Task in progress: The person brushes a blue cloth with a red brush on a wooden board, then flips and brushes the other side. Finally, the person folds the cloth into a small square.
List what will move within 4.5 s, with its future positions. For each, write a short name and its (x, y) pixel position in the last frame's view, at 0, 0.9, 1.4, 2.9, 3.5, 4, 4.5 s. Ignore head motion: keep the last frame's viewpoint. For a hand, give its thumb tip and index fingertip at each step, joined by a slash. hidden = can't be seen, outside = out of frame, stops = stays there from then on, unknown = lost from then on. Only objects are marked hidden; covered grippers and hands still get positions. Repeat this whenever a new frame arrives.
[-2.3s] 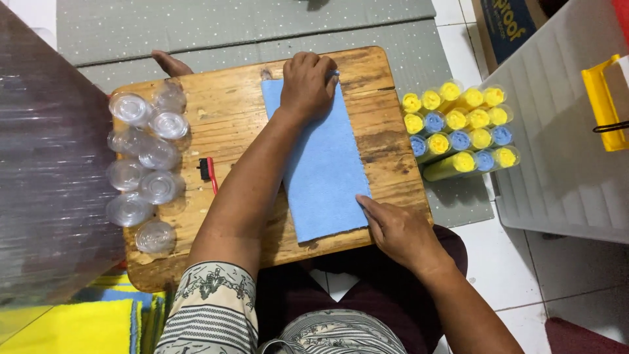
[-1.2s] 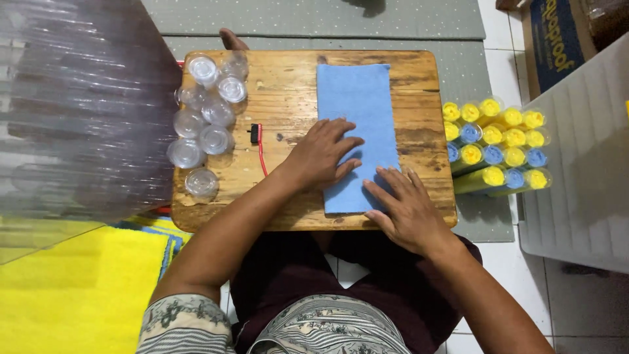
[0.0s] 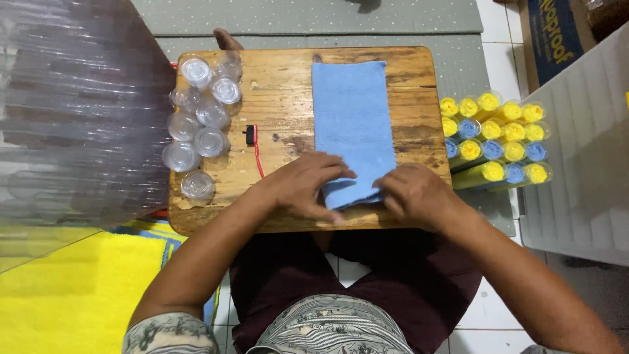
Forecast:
blue cloth: (352, 132) (351, 136) (355, 132) (352, 130) (354, 120) (353, 116) (353, 110)
left hand: (343, 226)/(354, 179) (341, 218)/(347, 196) (382, 183)/(387, 167) (339, 169)/(340, 164) (333, 117)/(323, 114) (351, 143)/(349, 120) (350, 144)/(346, 112)
right hand: (383, 194)/(378, 188) (394, 205)/(388, 197) (379, 215)/(374, 203) (382, 190)/(390, 163) (378, 121)/(380, 110) (381, 113)/(384, 101) (345, 141)/(353, 115)

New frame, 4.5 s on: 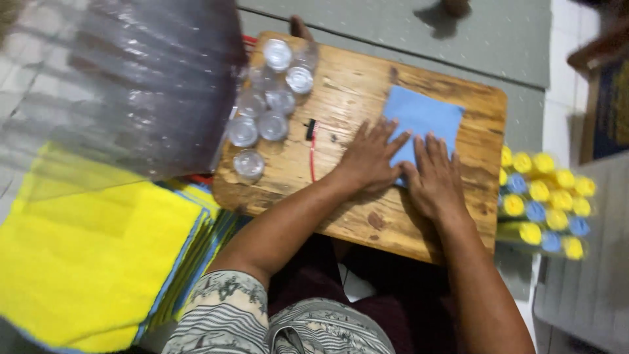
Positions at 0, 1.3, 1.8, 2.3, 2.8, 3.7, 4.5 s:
clear plastic tube: hidden hidden hidden (305, 107) (336, 146) (331, 131) (331, 131)
left hand: (406, 167)/(409, 134) outside outside (319, 92)/(298, 37) (354, 142)/(355, 105) (399, 171)/(398, 145) (398, 139)/(409, 125)
right hand: (403, 163)/(416, 140) (120, 95)/(100, 49) (115, 86)/(78, 57) (286, 182)/(272, 167) (311, 220)/(313, 183) (433, 156)/(427, 155) (436, 114)/(433, 101)

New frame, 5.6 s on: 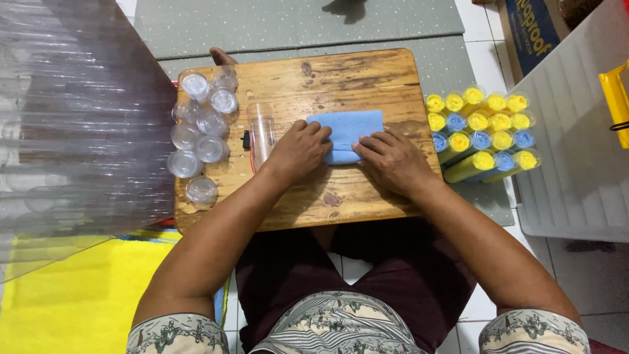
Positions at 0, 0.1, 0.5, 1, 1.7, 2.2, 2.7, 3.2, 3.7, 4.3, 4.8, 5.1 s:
blue cloth: (346, 136) (345, 135) (345, 131) (345, 127) (343, 123) (340, 145) (339, 141) (332, 140) (331, 140) (335, 151) (341, 188) (329, 205)
left hand: (323, 165)/(323, 147) (329, 170)/(325, 147) (331, 150)/(323, 141) (324, 130)/(329, 125) (329, 138)/(326, 135) (325, 161)/(324, 158) (320, 155)/(324, 149) (320, 147)/(321, 136) (321, 136)/(320, 133) (334, 141)/(325, 136) (347, 164)/(341, 155) (330, 182)/(340, 166)
right hand: (358, 161)/(356, 149) (359, 159)/(358, 150) (363, 142)/(361, 135) (361, 128)/(361, 120) (339, 146)/(339, 126) (347, 165)/(341, 152) (336, 166)/(335, 141) (337, 143)/(338, 133) (333, 131)/(330, 122) (338, 154)/(344, 141) (333, 202)/(347, 177) (317, 221)/(326, 200)

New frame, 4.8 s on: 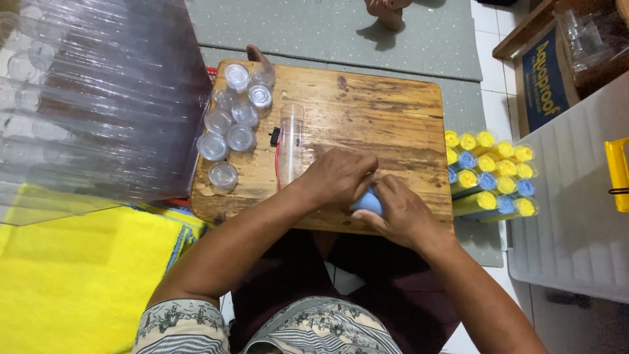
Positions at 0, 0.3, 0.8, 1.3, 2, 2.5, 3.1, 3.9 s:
blue cloth: (367, 202) (354, 215) (384, 180) (376, 187) (364, 180) (350, 174) (344, 176) (351, 171)
clear plastic tube: (291, 144) (291, 144) (292, 141) (318, 103) (317, 112) (308, 110) (308, 104) (314, 102)
left hand: (376, 180)/(370, 171) (358, 193)/(370, 181) (305, 158)/(282, 126) (326, 122)/(309, 107) (330, 129)/(319, 117) (336, 143)/(313, 120) (330, 144)/(315, 114) (349, 166)/(311, 118)
right hand: (355, 214)/(371, 192) (338, 229)/(348, 210) (396, 169)/(381, 169) (384, 179)/(376, 174) (356, 183)/(386, 154) (343, 187)/(363, 161) (342, 187)/(354, 163) (347, 186)/(362, 164)

